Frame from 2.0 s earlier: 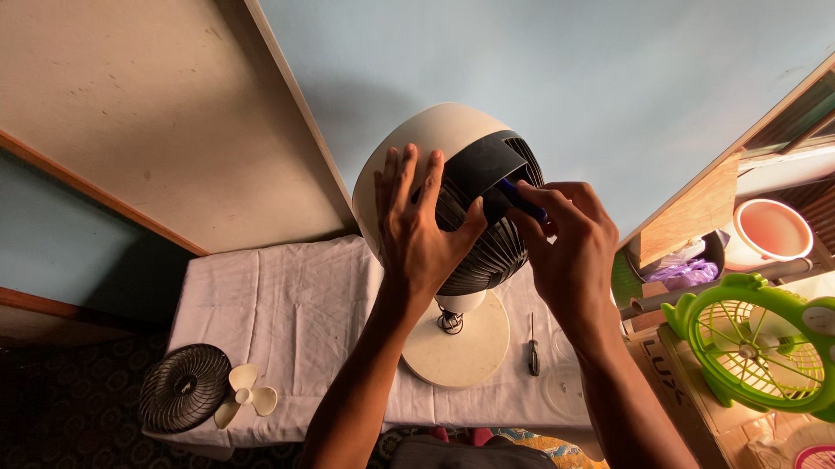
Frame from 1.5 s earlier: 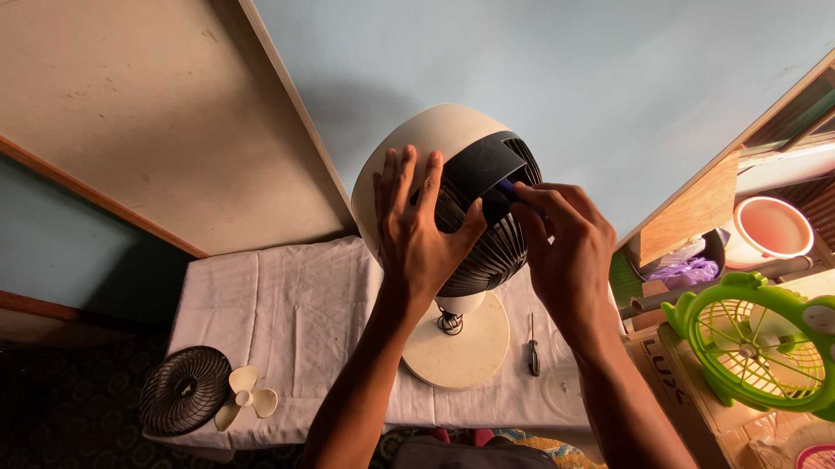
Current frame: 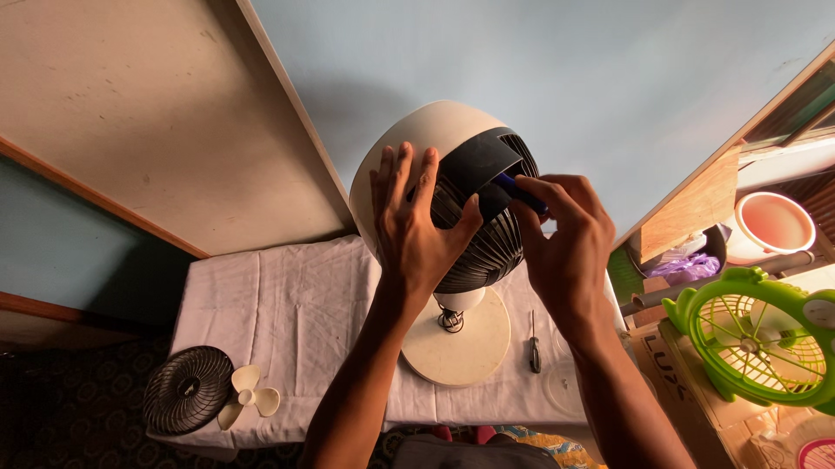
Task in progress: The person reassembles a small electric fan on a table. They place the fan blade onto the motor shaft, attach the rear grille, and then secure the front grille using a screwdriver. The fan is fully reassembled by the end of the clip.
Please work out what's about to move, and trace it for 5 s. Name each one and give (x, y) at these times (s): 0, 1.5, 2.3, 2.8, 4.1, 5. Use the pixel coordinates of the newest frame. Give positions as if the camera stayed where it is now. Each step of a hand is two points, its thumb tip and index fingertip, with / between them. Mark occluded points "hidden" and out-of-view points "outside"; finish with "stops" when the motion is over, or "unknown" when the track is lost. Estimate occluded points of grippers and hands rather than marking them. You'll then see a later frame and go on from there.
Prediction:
left hand: (476, 197)/(429, 149) (481, 204)/(439, 152) (479, 205)/(437, 154) (434, 183)/(433, 145) stops
right hand: (516, 200)/(521, 173) (506, 190)/(523, 174) (513, 185)/(528, 165) (504, 182)/(518, 160) (503, 187)/(524, 153) (504, 184)/(518, 161)

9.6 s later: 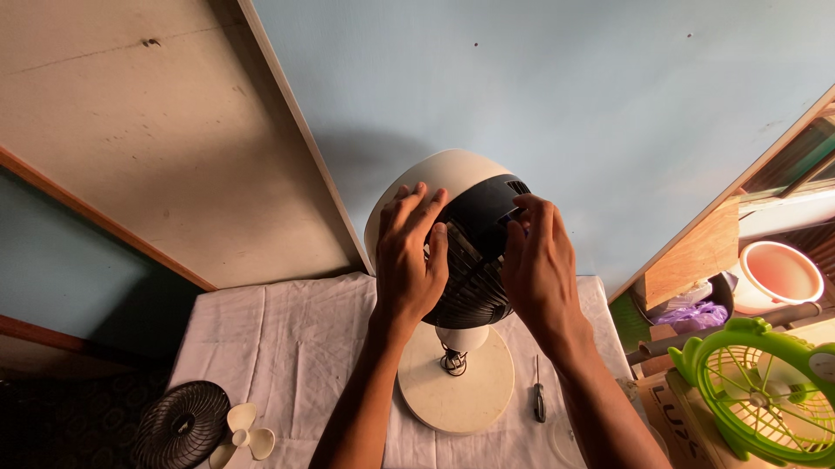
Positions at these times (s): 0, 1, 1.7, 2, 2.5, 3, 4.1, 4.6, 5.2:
blue-handled screwdriver: (521, 225) (521, 231) (523, 228) (518, 228) (516, 233) (531, 236) (542, 250) (552, 265) (546, 271)
left hand: (438, 224)/(440, 190) (439, 226)/(441, 193) (436, 225)/(439, 193) (435, 223)/(438, 191) (434, 223)/(438, 191) (428, 218)/(436, 189) (437, 215)/(411, 175) stops
right hand: (513, 219)/(523, 197) (511, 227)/(525, 199) (510, 220)/(527, 197) (504, 224)/(523, 199) (499, 228)/(515, 206) (528, 242)/(528, 223) (537, 251)/(535, 234) (554, 271)/(551, 256) (547, 275)/(540, 262)

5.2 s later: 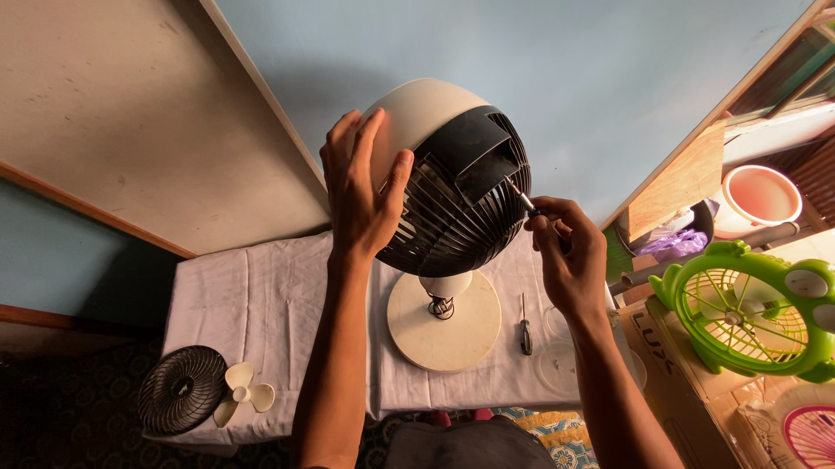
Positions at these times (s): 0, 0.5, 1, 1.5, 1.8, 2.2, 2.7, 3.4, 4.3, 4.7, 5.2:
blue-handled screwdriver: (535, 212) (534, 215) (535, 217) (535, 217) (535, 216) (542, 232) (584, 274) (635, 353) (657, 364) (649, 363) (638, 364)
small metal screw: (508, 180) (507, 182) (507, 183) (508, 183) (507, 183) (516, 197) (556, 244) (606, 322) (617, 349) (607, 341) (595, 333)
left hand: (407, 153)/(378, 111) (401, 150)/(375, 113) (394, 150)/(373, 114) (376, 146)/(369, 112) (373, 148)/(367, 113) (393, 193)/(386, 151) (532, 279)/(539, 251) (623, 326)/(625, 318) (640, 339)/(641, 341) (620, 338)/(615, 339) (624, 335)/(617, 335)
right hand: (536, 217)/(529, 203) (534, 219)/(528, 207) (536, 222)/(529, 209) (537, 221)/(529, 210) (536, 222)/(529, 210) (544, 235)/(536, 223) (587, 280)/(579, 268) (644, 362)/(632, 350) (662, 367)/(652, 361) (654, 363)/(645, 360) (642, 362)/(634, 360)

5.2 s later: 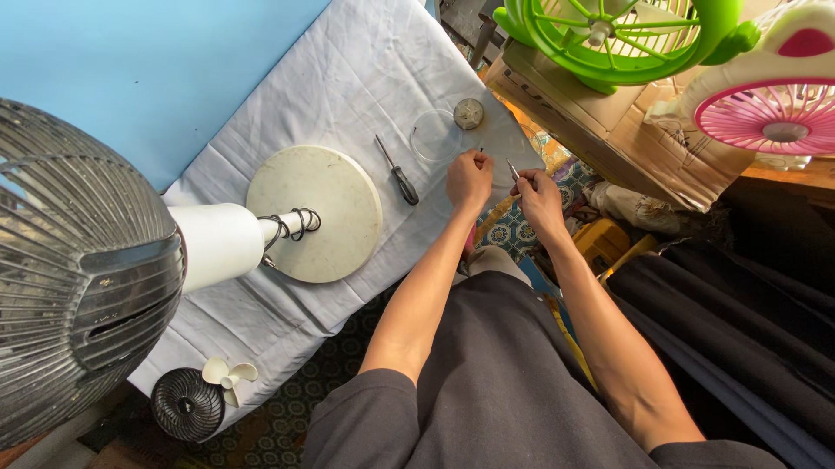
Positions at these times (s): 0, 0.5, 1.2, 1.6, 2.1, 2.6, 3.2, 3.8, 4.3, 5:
white pedestal fan with black rear grille: (78, 261) (78, 261) (78, 261) (78, 261) (78, 261) (78, 261) (78, 261) (78, 261) (78, 261) (29, 196)
blue-handled screwdriver: (519, 181) (517, 178) (485, 181) (422, 207) (399, 222) (400, 222) hidden hidden (323, 370) (323, 370)
left hand: (491, 159)/(486, 161) (483, 161)/(483, 158) (444, 180)/(443, 174) (395, 213)/(395, 209) (393, 235)/(392, 222) (394, 236)/(392, 221) (331, 257)/(331, 249) (205, 315)/(215, 298) (35, 355)/(24, 330) outside
right hand: (520, 179)/(516, 176) (519, 176)/(517, 173) (487, 182)/(484, 179) (426, 212)/(425, 200) (401, 226)/(400, 214) (401, 230)/(401, 214) (325, 262)/(315, 237) (194, 333)/(173, 254) (115, 357)/(81, 246) (66, 369)/(9, 258)

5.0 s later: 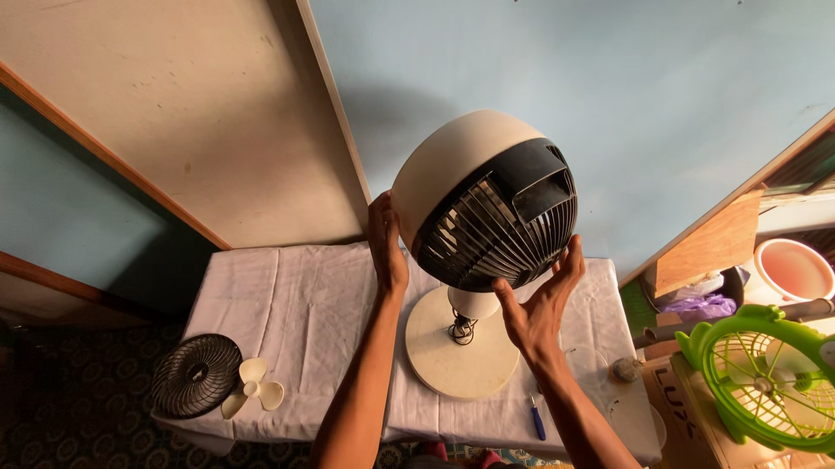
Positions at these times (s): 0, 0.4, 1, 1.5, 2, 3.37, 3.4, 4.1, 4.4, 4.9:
white pedestal fan with black rear grille: (484, 203) (481, 207) (485, 214) (488, 223) (490, 230) (499, 240) stops
left hand: (391, 211)/(392, 192) (401, 220)/(392, 203) (424, 266)/(411, 243) (467, 292)/(441, 274) (510, 301)/(477, 291) (416, 251)/(401, 197) (418, 255)/(404, 197) (429, 247)/(408, 207) stops
right hand: (493, 278)/(581, 238) (502, 279)/(577, 231) (546, 275)/(574, 213) (570, 254)/(577, 223) (543, 264)/(602, 213) (567, 269)/(577, 193) (570, 269)/(576, 193) (584, 252)/(613, 210) stops

